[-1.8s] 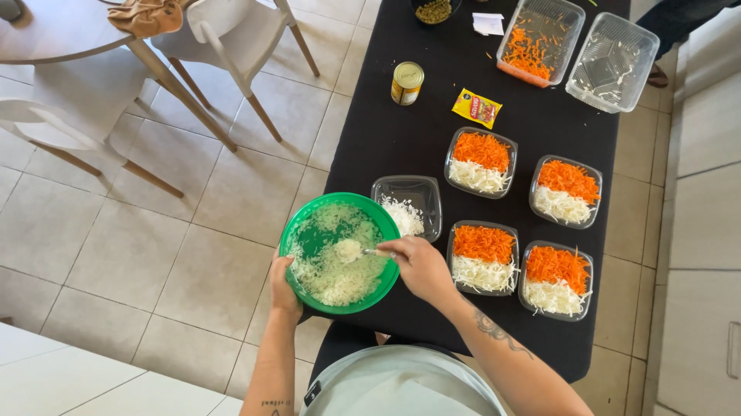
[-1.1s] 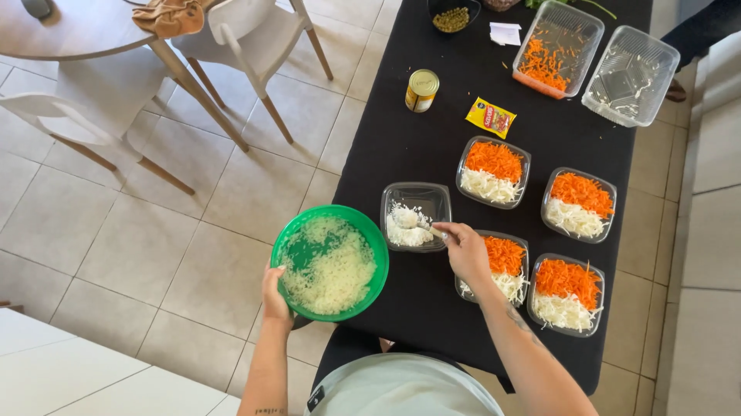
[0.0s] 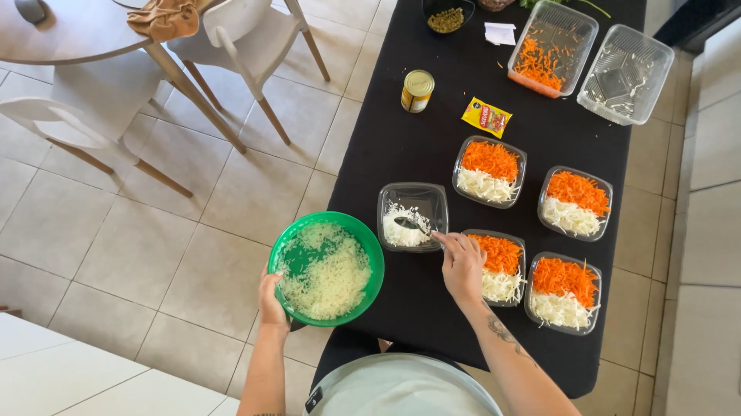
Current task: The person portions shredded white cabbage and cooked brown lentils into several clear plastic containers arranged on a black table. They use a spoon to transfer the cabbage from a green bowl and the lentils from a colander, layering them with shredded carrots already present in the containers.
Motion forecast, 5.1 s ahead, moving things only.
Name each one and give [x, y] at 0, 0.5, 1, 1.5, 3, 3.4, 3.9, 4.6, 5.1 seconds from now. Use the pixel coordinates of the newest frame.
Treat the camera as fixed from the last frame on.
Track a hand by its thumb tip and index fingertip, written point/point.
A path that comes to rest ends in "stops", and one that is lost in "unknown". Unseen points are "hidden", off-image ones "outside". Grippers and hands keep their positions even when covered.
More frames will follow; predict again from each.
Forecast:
green plastic bowl: [326, 268] [327, 278] [378, 309] outside outside outside hidden hidden hidden
metal spoon with cream handle: [425, 231] [420, 243] [418, 314] outside outside outside outside [437, 211] [421, 216]
clear square container with white shreds: [412, 216] [412, 216] [412, 216] [412, 216] [412, 216] [412, 216] [412, 216] [412, 216] [413, 197]
left hand: [284, 272]/[276, 252] [284, 283]/[275, 262] [321, 281]/[325, 259] [558, 386]/[563, 376] outside outside outside [384, 234]/[368, 224] [391, 213]/[377, 199]
right hand: [448, 248]/[434, 236] [439, 258]/[430, 246] [429, 350]/[432, 332] outside outside outside outside [448, 221]/[437, 213] [431, 228]/[425, 219]

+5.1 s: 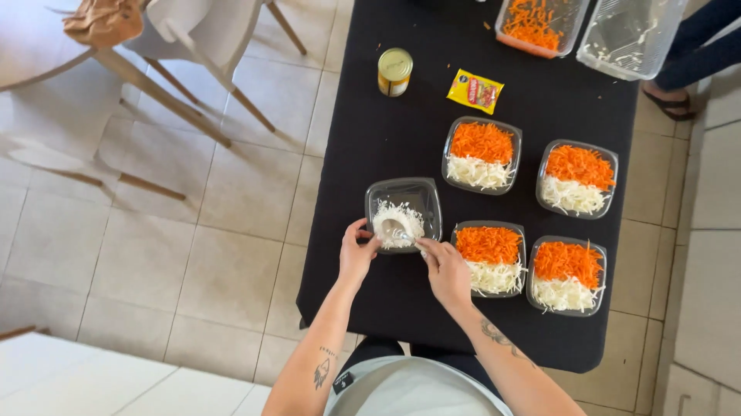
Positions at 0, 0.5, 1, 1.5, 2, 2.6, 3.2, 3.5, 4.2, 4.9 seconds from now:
metal spoon with cream handle: [412, 240] [418, 209] [416, 208] [426, 229] [433, 238] [439, 246] [417, 255] [409, 254] [415, 253] [417, 258]
left hand: [380, 238]/[365, 222] [391, 251]/[362, 209] [388, 249]/[363, 208] [394, 253]/[367, 208] [398, 258]/[369, 212] [397, 253]/[371, 214] [379, 246]/[369, 216] [378, 246]/[370, 217] [388, 257]/[371, 219] [401, 263]/[408, 246]
right hand: [424, 254]/[417, 243] [430, 209]/[423, 205] [426, 207]/[417, 205] [438, 243]/[432, 233] [441, 269]/[441, 245] [449, 272]/[446, 250] [433, 277]/[423, 260] [425, 274]/[414, 259] [435, 274]/[421, 259] [433, 276]/[427, 262]

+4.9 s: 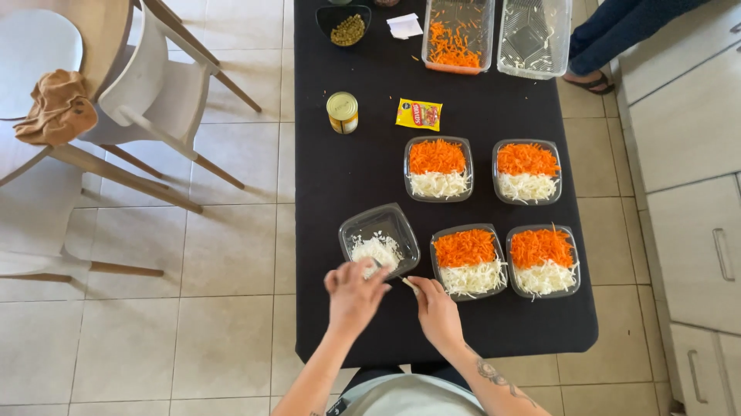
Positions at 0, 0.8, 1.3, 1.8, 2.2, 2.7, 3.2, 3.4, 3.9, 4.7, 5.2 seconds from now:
metal spoon with cream handle: [401, 277] [515, 304] outside outside outside [578, 37] outside outside outside outside outside
left hand: [386, 286]/[389, 268] [369, 261]/[373, 257] [552, 351]/[532, 370] [660, 328]/[658, 336] [725, 207]/[727, 217] [606, 73]/[581, 84] [522, 101]/[497, 99] [543, 85]/[529, 90] [626, 77]/[589, 99] outside outside
right hand: [419, 292]/[411, 280] [543, 324]/[527, 305] outside outside outside [604, 31]/[591, 35] outside outside outside outside outside

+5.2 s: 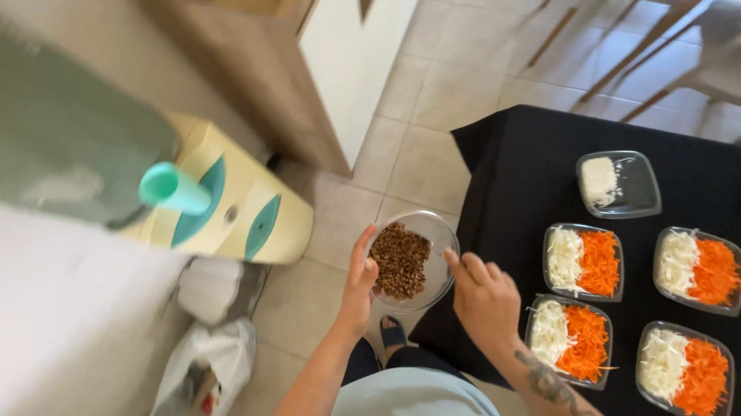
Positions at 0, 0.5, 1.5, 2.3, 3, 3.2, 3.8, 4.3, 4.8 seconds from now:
metal spoon with cream handle: [446, 255] [471, 181] [646, 161] [611, 197] [670, 148] [644, 134] [650, 139] [665, 146] [706, 124]
round clear bowl of lentils: [411, 260] [472, 135] [660, 118] [681, 85] [691, 98] [694, 101] [702, 102] [669, 125] [676, 113]
left hand: [372, 261]/[375, 227] [459, 99]/[469, 106] [676, 71]/[656, 100] [709, 39]/[693, 71] [719, 65]/[709, 99] [723, 69]/[709, 101] outside/[708, 104] [694, 80]/[668, 117] [702, 67]/[673, 109]
right hand: [464, 275]/[448, 251] [473, 190]/[474, 183] [647, 167]/[649, 167] [587, 203]/[608, 200] [655, 156]/[669, 146] [630, 142]/[636, 137] [637, 146]/[646, 143] [643, 166]/[665, 146] [680, 145]/[705, 129]

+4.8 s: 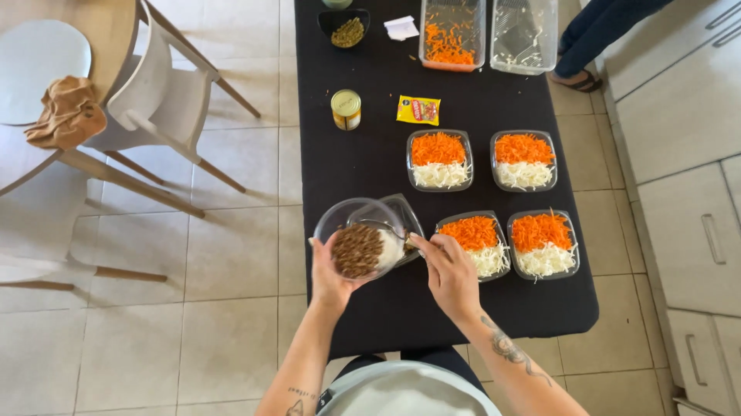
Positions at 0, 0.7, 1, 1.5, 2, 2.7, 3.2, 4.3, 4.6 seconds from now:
metal spoon with cream handle: [399, 235] [438, 246] [515, 279] outside outside outside outside outside outside
round clear bowl of lentils: [359, 239] [401, 242] [488, 270] [731, 372] outside outside outside outside outside
left hand: [310, 233]/[337, 231] [357, 232]/[370, 219] [446, 249]/[449, 237] [683, 332]/[671, 323] outside outside outside outside outside
right hand: [430, 252]/[412, 238] [461, 266]/[449, 247] [535, 301]/[530, 282] outside outside outside outside outside outside

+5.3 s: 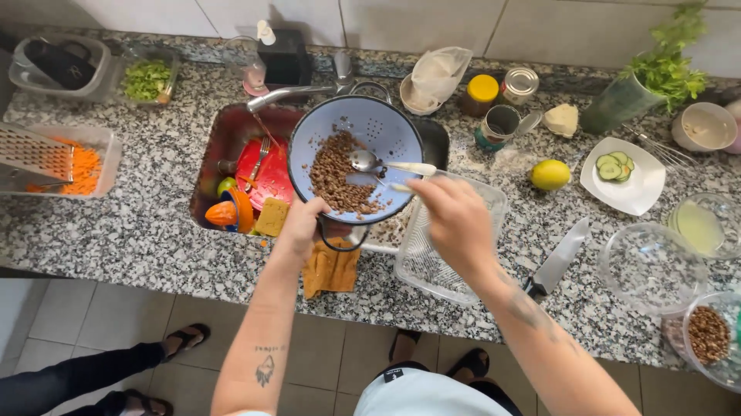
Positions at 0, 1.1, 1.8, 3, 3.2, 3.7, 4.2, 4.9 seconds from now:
metal spoon with cream handle: [403, 187] [406, 202] [689, 288] [726, 327] [625, 263] [599, 292] outside [739, 368]
blue colander with black rim: [355, 159] [401, 182] [671, 235] [679, 265] [682, 276] [659, 268] [682, 266] [643, 246]
left hand: [331, 213]/[322, 195] [391, 233]/[360, 211] [567, 266]/[550, 244] [572, 297]/[555, 268] [574, 303]/[549, 259] [559, 298]/[531, 251] [576, 293]/[559, 266] [557, 282]/[532, 249]
right hand: [427, 193]/[406, 186] [429, 217]/[415, 202] [717, 330]/[713, 304] outside/[737, 337] [658, 297]/[632, 275] [634, 322]/[613, 301] outside outside

